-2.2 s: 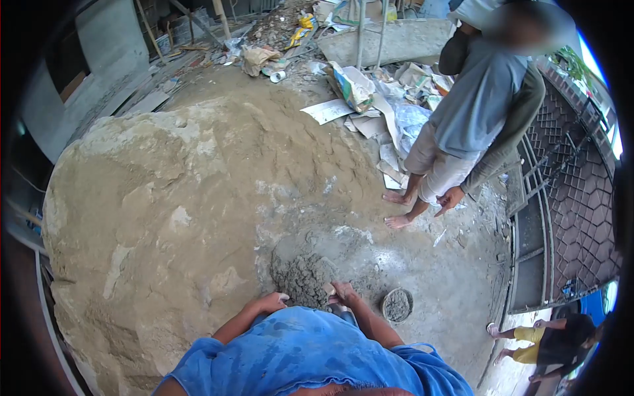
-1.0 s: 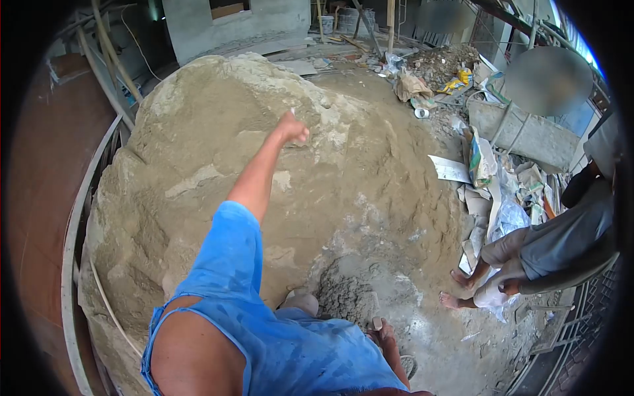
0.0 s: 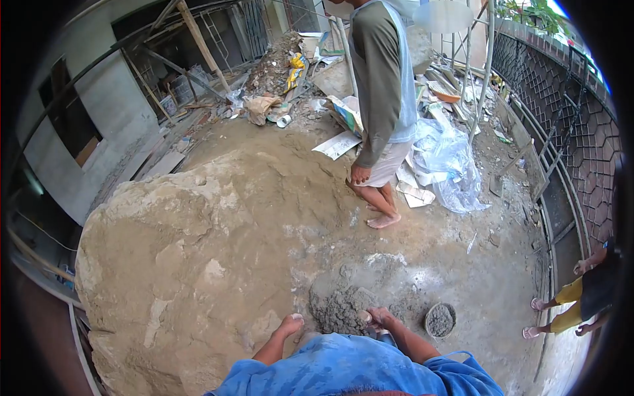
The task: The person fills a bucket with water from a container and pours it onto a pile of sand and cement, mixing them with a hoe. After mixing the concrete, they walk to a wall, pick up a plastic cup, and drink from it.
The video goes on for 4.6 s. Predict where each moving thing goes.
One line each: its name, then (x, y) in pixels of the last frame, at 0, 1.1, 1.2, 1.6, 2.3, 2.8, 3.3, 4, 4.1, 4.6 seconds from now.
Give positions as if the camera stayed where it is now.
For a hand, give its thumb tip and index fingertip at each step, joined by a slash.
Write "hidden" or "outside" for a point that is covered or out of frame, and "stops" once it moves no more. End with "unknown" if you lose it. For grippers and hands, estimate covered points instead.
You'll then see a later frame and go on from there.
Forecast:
wooden-handled hoe: (365, 317) (372, 314) (375, 313) (371, 315) (369, 315) (384, 315) (352, 336) (335, 312) (341, 313) (328, 313)
left hand: (305, 323)/(304, 319) (195, 227)/(180, 216) (142, 185)/(126, 176) (300, 278)/(303, 253) (353, 323)/(363, 313) (362, 330)/(367, 314) (313, 369)/(317, 354) (288, 365)/(287, 359) (316, 370)/(314, 367) (337, 372)/(335, 372)
right hand: (367, 309)/(365, 320) (370, 307)/(368, 315) (372, 307)/(369, 316) (370, 307)/(368, 316) (365, 311)/(362, 314) (361, 319)/(372, 324) (358, 327)/(355, 332) (334, 301)/(334, 302) (341, 303)/(341, 304) (322, 300)/(324, 302)

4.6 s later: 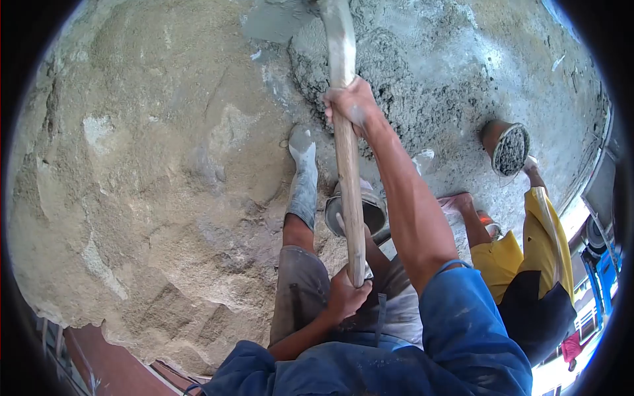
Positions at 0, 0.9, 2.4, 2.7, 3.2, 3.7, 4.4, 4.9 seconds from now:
wooden-handled hoe: (345, 134) (404, 148) (412, 209) (361, 159) (326, 205) (398, 133) (383, 151) (410, 118)
left hand: (372, 286)/(367, 279) (369, 309)/(365, 292) (248, 238)/(258, 223) (209, 182)/(229, 163) (140, 234)/(142, 226) (325, 282)/(317, 275) (378, 297)/(373, 293) (345, 238)/(339, 218)
right hand: (325, 96)/(330, 102) (393, 137)/(395, 141) (411, 194)/(411, 196) (393, 147)/(392, 151) (279, 186)/(285, 185) (392, 112)/(392, 121) (374, 131)/(375, 138) (411, 83)/(412, 88)

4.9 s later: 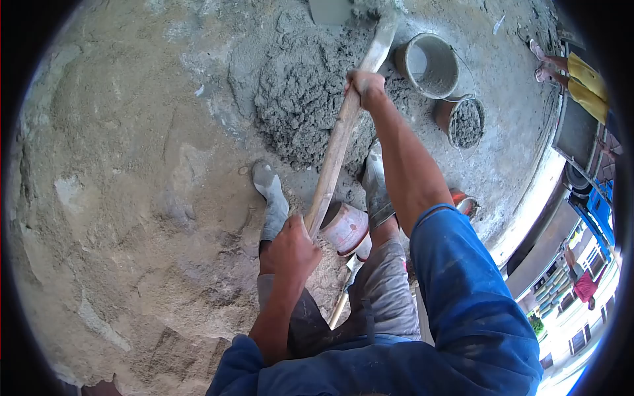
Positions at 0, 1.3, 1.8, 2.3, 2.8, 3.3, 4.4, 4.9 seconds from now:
wooden-handled hoe: (347, 119) (446, 189) (545, 198) (427, 164) (307, 176) (508, 196) (434, 145) (363, 132)
left hand: (310, 249)/(299, 231) outside/(520, 313) outside/(524, 327) (326, 257)/(322, 239) (311, 338)/(308, 303) unknown
right hand: (345, 85)/(346, 89) (385, 111)/(386, 115) (506, 105)/(505, 110) (422, 154)/(422, 157) (308, 113)/(316, 116) (444, 99)/(442, 106) (422, 145)/(423, 149) (340, 93)/(346, 102)

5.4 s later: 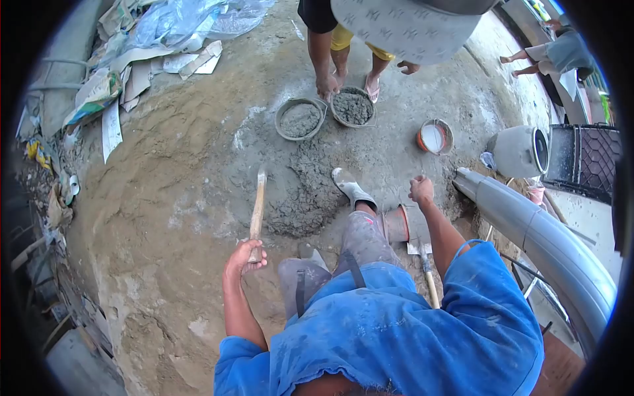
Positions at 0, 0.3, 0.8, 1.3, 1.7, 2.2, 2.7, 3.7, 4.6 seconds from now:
wooden-handled hoe: (258, 213) (266, 205) (271, 198) (272, 195) (282, 181) hidden hidden hidden hidden
left hand: (259, 242)/(260, 244) (256, 245)/(250, 243) (261, 247)/(248, 246) (263, 241)/(251, 241) (275, 183)/(270, 185) (328, 87)/(324, 90) (424, 17)/(421, 19) (487, 14)/(482, 16) unknown
right hand: (410, 184)/(410, 185) (429, 245)/(427, 248) (475, 169)/(473, 169) (482, 193)/(480, 196) (483, 187)/(481, 189) (482, 150)/(480, 152) (484, 122)/(482, 123) (496, 54)/(492, 56) (505, 28)/(503, 31)

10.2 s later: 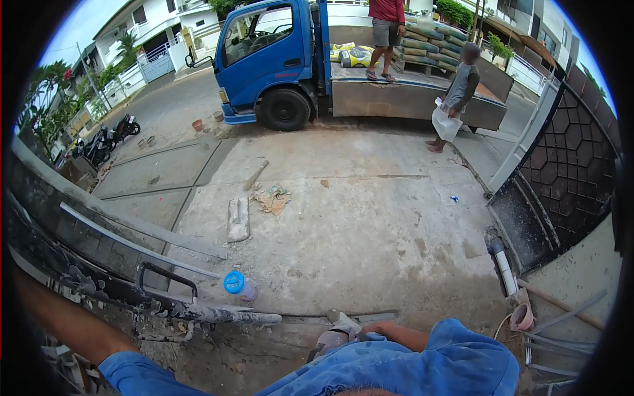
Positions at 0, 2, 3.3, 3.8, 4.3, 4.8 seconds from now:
right hand: (361, 337)/(364, 336) (360, 319)/(362, 318) unknown

